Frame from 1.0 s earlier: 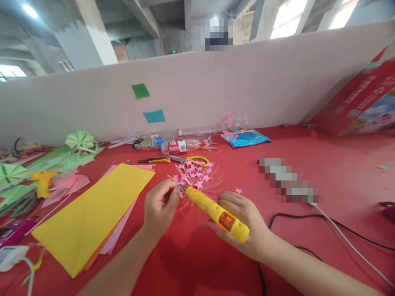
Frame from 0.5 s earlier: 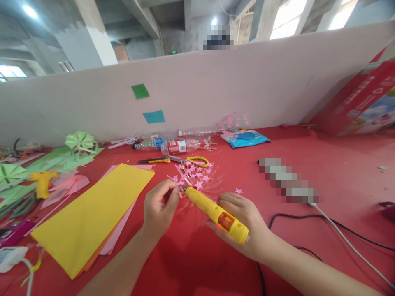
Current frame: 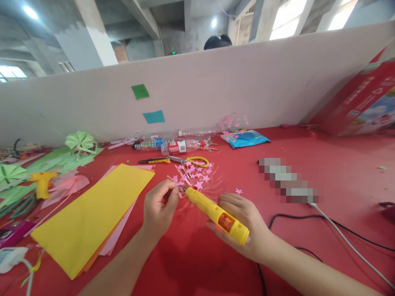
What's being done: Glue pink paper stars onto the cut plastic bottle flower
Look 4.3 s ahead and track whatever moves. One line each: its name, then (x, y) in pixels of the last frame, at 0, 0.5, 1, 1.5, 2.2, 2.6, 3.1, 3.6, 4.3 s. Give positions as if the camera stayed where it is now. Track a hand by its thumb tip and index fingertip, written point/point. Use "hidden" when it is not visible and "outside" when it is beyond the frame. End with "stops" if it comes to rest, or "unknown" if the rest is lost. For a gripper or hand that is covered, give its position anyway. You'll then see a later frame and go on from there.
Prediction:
yellow hot glue gun: (217, 215) (218, 216) (218, 220) (218, 218) (196, 241) (197, 255) (202, 255) stops
pink paper star: (180, 190) (181, 191) (181, 191) (180, 190) (178, 181) (185, 187) (206, 221) (209, 221) (212, 201)
left hand: (177, 188)/(180, 197) (176, 188)/(179, 197) (177, 188)/(180, 197) (176, 187)/(179, 196) (175, 184)/(179, 193) (181, 188)/(184, 198) (202, 221)/(199, 227) (193, 204)/(192, 214) (180, 187)/(183, 186)
right hand: (209, 218)/(224, 228) (208, 219)/(224, 229) (209, 220)/(225, 232) (208, 220)/(225, 230) (210, 253)/(205, 242) (216, 258)/(209, 249) (213, 221)/(207, 220) (218, 221)/(213, 228) (221, 203)/(218, 209)

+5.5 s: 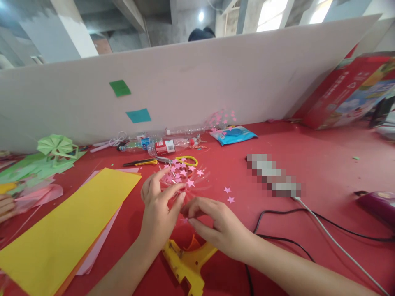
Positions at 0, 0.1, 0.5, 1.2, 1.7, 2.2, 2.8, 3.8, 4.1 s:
pink paper star: (185, 220) (185, 221) (191, 212) (192, 203) (193, 204) (192, 207) (191, 212) stops
cut plastic bottle flower with pink stars: (182, 179) (182, 179) (183, 181) (183, 183) (183, 184) (184, 185) (184, 187) (186, 190) (186, 190)
left hand: (180, 191)/(185, 186) (182, 191)/(186, 188) (186, 194)/(187, 195) (185, 201)/(192, 201) (187, 206)/(192, 204) (187, 206)/(192, 205) (184, 211)/(190, 214) (184, 212)/(190, 215) (184, 211)/(188, 212)
right hand: (194, 220)/(192, 225) (194, 221)/(191, 227) (199, 212)/(197, 220) (199, 207)/(196, 212) (200, 207)/(196, 212) (199, 211)/(195, 219) (198, 216)/(195, 224) (199, 215)/(196, 221) (200, 214)/(197, 220)

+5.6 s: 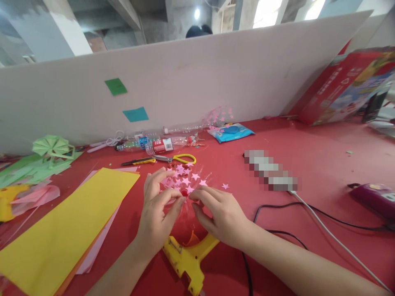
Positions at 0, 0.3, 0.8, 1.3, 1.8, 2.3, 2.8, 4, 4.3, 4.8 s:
pink paper star: (186, 198) (186, 198) (187, 195) (180, 194) (179, 197) (182, 194) (180, 196) (183, 203) (184, 205) (179, 193)
left hand: (181, 197)/(182, 200) (178, 195)/(180, 199) (177, 198)/(185, 192) (170, 192)/(179, 186) (169, 196)/(181, 182) (175, 196)/(179, 181) (178, 200)/(186, 184) (179, 196)/(182, 184) (177, 196)/(182, 184) (171, 197)/(179, 181)
right hand: (196, 202)/(190, 204) (196, 203)/(190, 206) (199, 201)/(192, 201) (197, 203)/(185, 199) (193, 208)/(184, 198) (199, 205)/(187, 201) (194, 202)/(183, 199) (189, 204)/(187, 208) (188, 208)/(182, 202) (207, 186)/(200, 179)

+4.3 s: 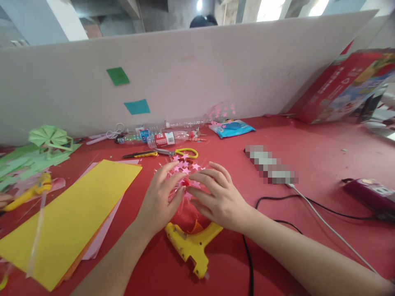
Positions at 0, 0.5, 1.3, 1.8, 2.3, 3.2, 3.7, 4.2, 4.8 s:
yellow hot glue gun: (191, 246) (191, 246) (191, 246) (191, 246) (191, 246) (191, 246) (188, 249) (183, 252) (224, 158)
pink paper star: (188, 196) (183, 184) (181, 183) (167, 191) (165, 192) (148, 170) (145, 164) (138, 171) (241, 210)
cut plastic bottle flower with pink stars: (185, 177) (187, 176) (193, 172) (192, 175) stops
left hand: (183, 187)/(187, 175) (176, 188)/(185, 172) (171, 189)/(185, 189) (150, 165)/(151, 162) (164, 194)/(158, 193) (148, 168)/(143, 171) (147, 163)/(140, 168) (140, 170)/(140, 175) (260, 218)/(245, 227)
right hand: (193, 198)/(187, 192) (213, 176)/(206, 170) (217, 170)/(210, 165) (213, 174)/(207, 170) (214, 172)/(208, 168) (217, 175)/(208, 171) (198, 257)/(194, 243) (203, 251)/(191, 237) (238, 171)/(211, 176)

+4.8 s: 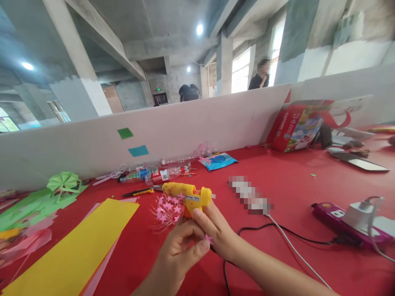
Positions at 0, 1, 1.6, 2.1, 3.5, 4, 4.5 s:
yellow hot glue gun: (189, 198) (179, 206) (186, 204) (195, 196) (192, 238) stops
pink paper star: (208, 239) (198, 242) (199, 244) (203, 233) (158, 219) (160, 222) (160, 221)
left hand: (208, 242)/(204, 252) (201, 247)/(197, 259) (201, 247)/(196, 254) (204, 235)/(198, 242) (154, 222)/(156, 229) stops
right hand: (193, 208)/(183, 212) (204, 192)/(212, 218) (212, 199)/(213, 213) (188, 208)/(182, 208) (183, 247)/(191, 251) (181, 244)/(193, 251) (181, 245)/(192, 252)

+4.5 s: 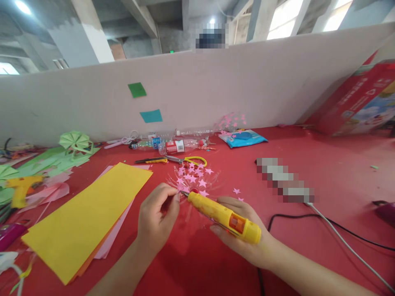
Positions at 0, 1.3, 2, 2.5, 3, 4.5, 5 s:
yellow hot glue gun: (224, 217) (194, 258) (197, 250) stops
pink paper star: (180, 192) (155, 176) (206, 220) (207, 222) (228, 176) (214, 195) (201, 203)
left hand: (176, 195)/(180, 202) (153, 179)/(155, 183) (201, 218)/(197, 230) (205, 220)/(199, 232) (167, 183)/(168, 184) (191, 188)/(191, 189) (200, 203)/(202, 202)
right hand: (210, 223)/(224, 234) (202, 266)/(199, 257) (216, 223)/(210, 223) (217, 232)/(210, 234) (232, 176)/(237, 183) (214, 194)/(219, 194) (205, 204)/(207, 210)

